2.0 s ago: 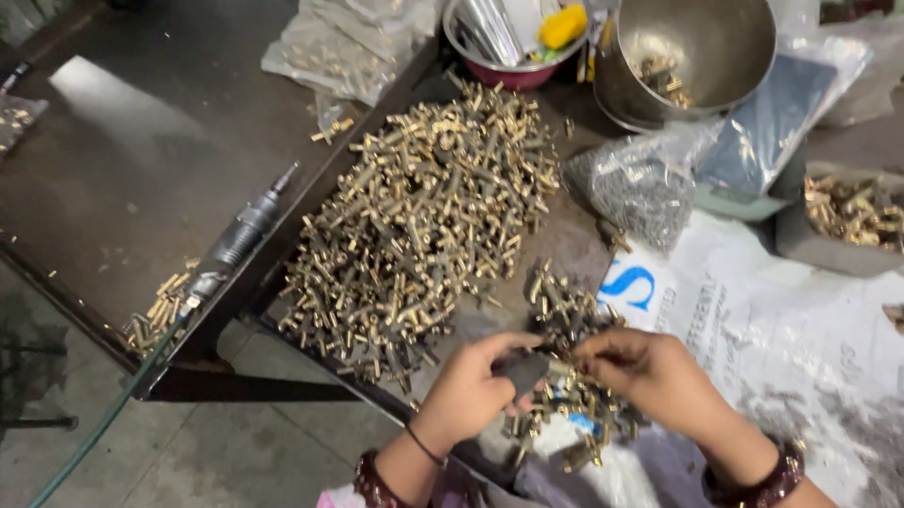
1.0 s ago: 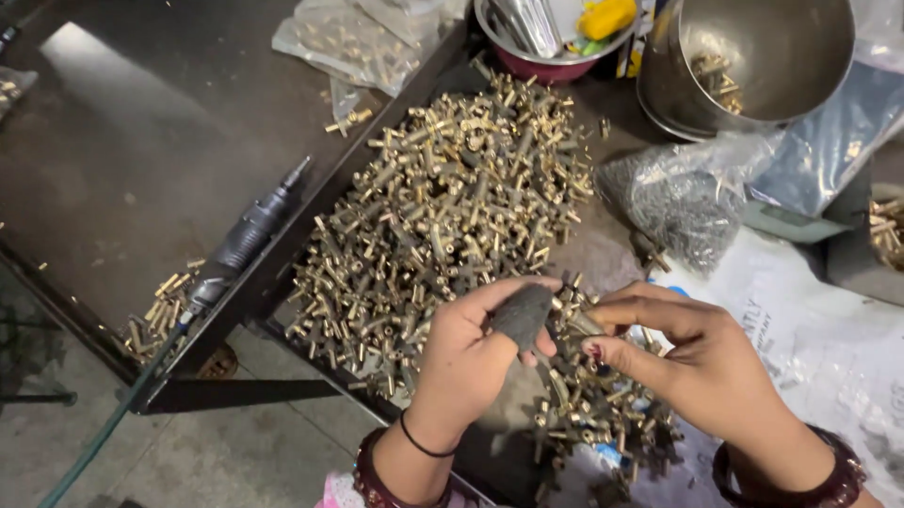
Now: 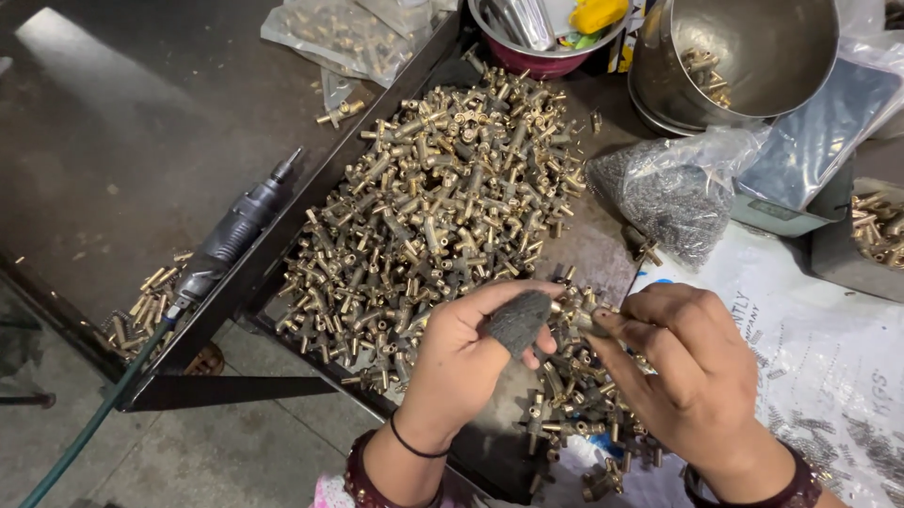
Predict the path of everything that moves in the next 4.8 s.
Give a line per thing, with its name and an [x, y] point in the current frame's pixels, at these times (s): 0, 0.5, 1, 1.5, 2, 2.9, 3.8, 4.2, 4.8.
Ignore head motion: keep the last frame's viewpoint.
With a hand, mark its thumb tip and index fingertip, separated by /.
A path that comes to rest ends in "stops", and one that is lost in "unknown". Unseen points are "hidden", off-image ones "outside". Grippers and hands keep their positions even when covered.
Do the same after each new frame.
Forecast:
brass valve fitting: hidden hidden hidden [560, 324] [581, 359] [550, 322] [543, 322] hidden hidden
left hand: [528, 318]/[556, 292] [504, 327]/[508, 273] [480, 325]/[500, 276] [512, 338]/[545, 300] [520, 366]/[564, 331] [508, 321]/[524, 303] [495, 315]/[505, 287] [536, 369]/[549, 340] [529, 328]/[505, 250]
right hand: [594, 330]/[624, 329] [530, 220]/[534, 192] [540, 139]/[525, 126] [598, 320]/[584, 300] [621, 348]/[601, 334] [588, 341]/[581, 319] [583, 343]/[576, 323] [605, 214]/[604, 197] [611, 250]/[600, 246]

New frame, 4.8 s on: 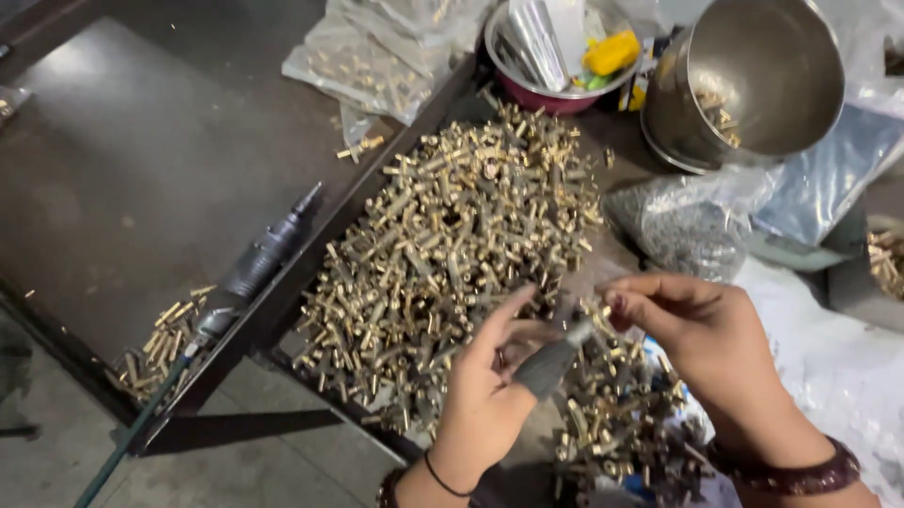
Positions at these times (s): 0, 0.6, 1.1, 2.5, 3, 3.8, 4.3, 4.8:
brass valve fitting: [596, 316] [612, 387] hidden hidden hidden hidden hidden hidden
brass valve fitting: hidden hidden hidden hidden [447, 255] [668, 442] [721, 469] [754, 488]
left hand: [548, 371]/[524, 292] [558, 437]/[581, 392] [525, 377]/[507, 316] [469, 401]/[486, 357] [409, 356]/[395, 303] [607, 448]/[639, 424] [680, 451]/[691, 445] [710, 461]/[728, 454]
right hand: [628, 293]/[616, 287] [643, 371]/[625, 365] [606, 308]/[594, 307] [450, 235]/[435, 214] [456, 269]/[453, 256] [708, 459]/[682, 434] [767, 486]/[732, 465] [797, 501]/[755, 489]

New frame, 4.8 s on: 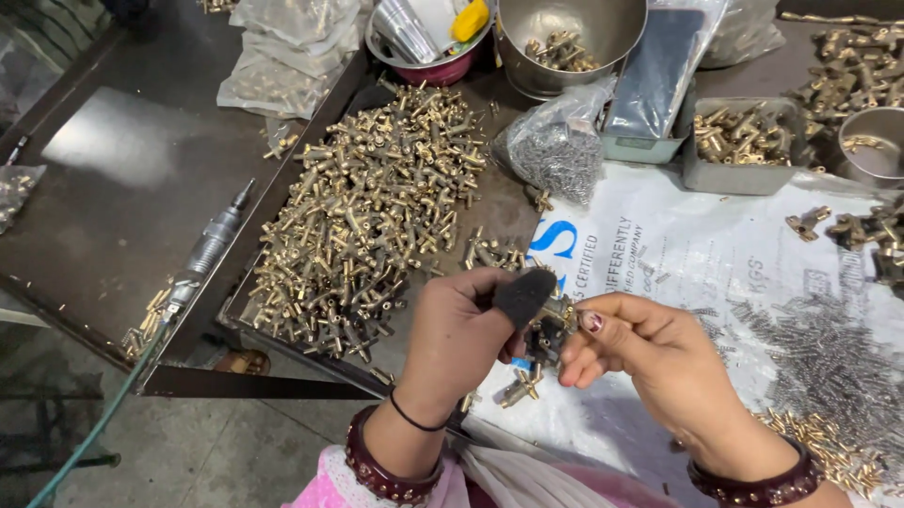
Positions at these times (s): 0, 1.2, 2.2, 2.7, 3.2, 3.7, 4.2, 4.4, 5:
brass valve fitting: [562, 316] [618, 358] [598, 384] [630, 485] [638, 494] [547, 379] [583, 426] [600, 449] hidden
left hand: [521, 301]/[534, 294] [572, 362]/[609, 347] [549, 393]/[573, 405] [619, 503]/[630, 466] [647, 481]/[662, 487] [529, 344]/[560, 389] [559, 378]/[604, 419] [575, 423]/[607, 431] [346, 178]/[319, 166]
right hand: [597, 319]/[574, 322] [659, 352]/[639, 399] [634, 392]/[619, 395] [663, 502]/[651, 482] [662, 491]/[645, 473] [596, 383]/[596, 372] [611, 450]/[608, 434] [623, 471]/[623, 456] [809, 420]/[803, 412]

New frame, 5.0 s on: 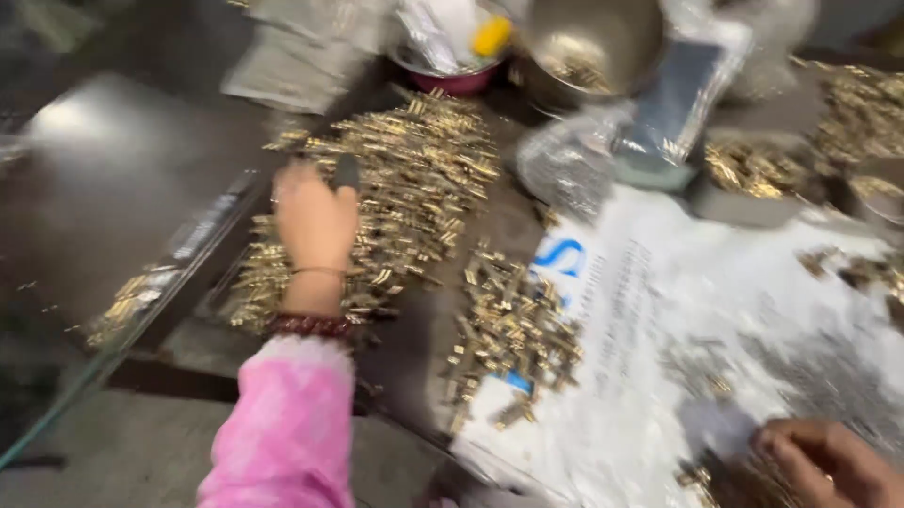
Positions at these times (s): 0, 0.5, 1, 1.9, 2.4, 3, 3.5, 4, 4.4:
grey electric rotary tool: [198, 230] [198, 230] [198, 230] [198, 230] [499, 301] [856, 386] outside [821, 420] [816, 493]
left hand: [340, 183]/[313, 169] [469, 428]/[466, 404] [485, 430]/[476, 396] [102, 442]/[97, 440] unknown
right hand: [780, 444]/[774, 436] [684, 486]/[661, 442] outside [709, 446]/[712, 430] [651, 380]/[661, 348] [851, 407]/[839, 380] [787, 498]/[740, 493] [815, 467]/[826, 413] outside/[802, 444]

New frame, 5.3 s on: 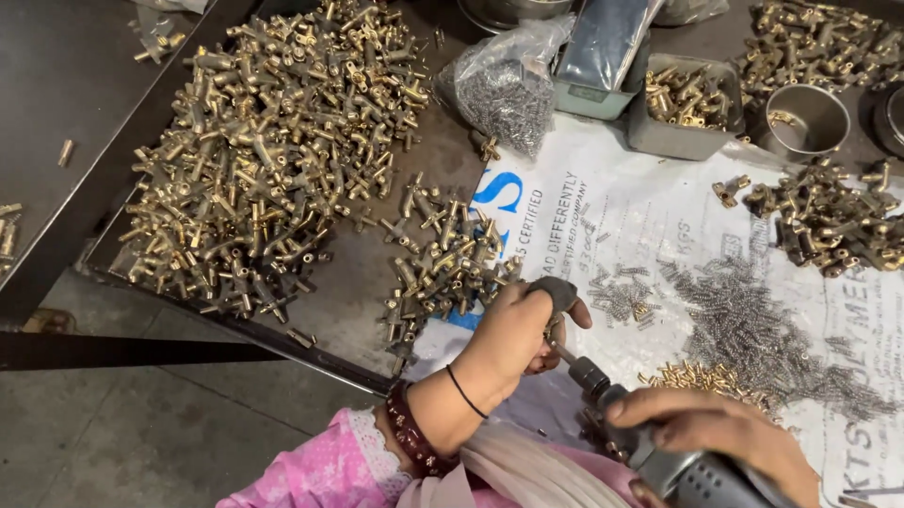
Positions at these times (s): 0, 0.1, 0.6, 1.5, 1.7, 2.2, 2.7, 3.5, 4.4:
grey electric rotary tool: [685, 468] [667, 475] [660, 471] [699, 490] [731, 485] [718, 493] [659, 495] [659, 445] [706, 453]
brass valve fitting: [551, 333] [556, 335] [565, 355] [558, 348] [567, 354] [562, 367] [567, 378] hidden hidden
left hand: [557, 296]/[581, 325] [560, 298]/[583, 328] [583, 316]/[597, 356] [578, 304]/[598, 358] [581, 311]/[599, 353] [579, 324]/[608, 354] [583, 349]/[616, 378] [399, 243]/[413, 215] [550, 314]/[563, 361]
right hand: [659, 463]/[674, 421] [677, 472]/[668, 443] outside outside/[706, 496] outside/[722, 470] outside/[724, 479] outside [697, 472]/[676, 459] [686, 502]/[715, 438]

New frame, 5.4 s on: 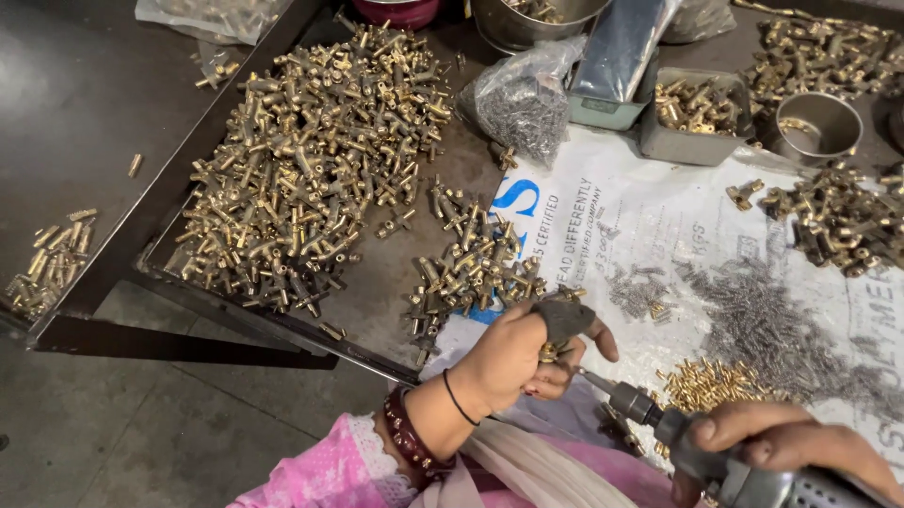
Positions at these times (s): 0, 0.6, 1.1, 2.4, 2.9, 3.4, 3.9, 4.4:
grey electric rotary tool: [749, 477] [752, 485] [764, 476] [748, 470] [765, 459] [756, 462] [679, 491] [670, 469]
handful of brass valve fittings: [554, 349] [561, 363] [571, 367] [553, 353] [567, 365] [568, 393] [589, 353] [603, 325]
left hand: [584, 316]/[603, 351] [591, 331]/[629, 354] [573, 348]/[620, 346] [575, 305]/[619, 339] [572, 343]/[622, 339] [578, 347]/[619, 349] [552, 322]/[560, 295] [411, 294]/[427, 271]
right hand: [788, 485]/[751, 442] [807, 494]/[754, 452] [784, 481]/[762, 426] [716, 501]/[737, 425] [730, 494]/[747, 410] [726, 503]/[717, 417] [669, 477]/[647, 463] [660, 466]/[640, 457]

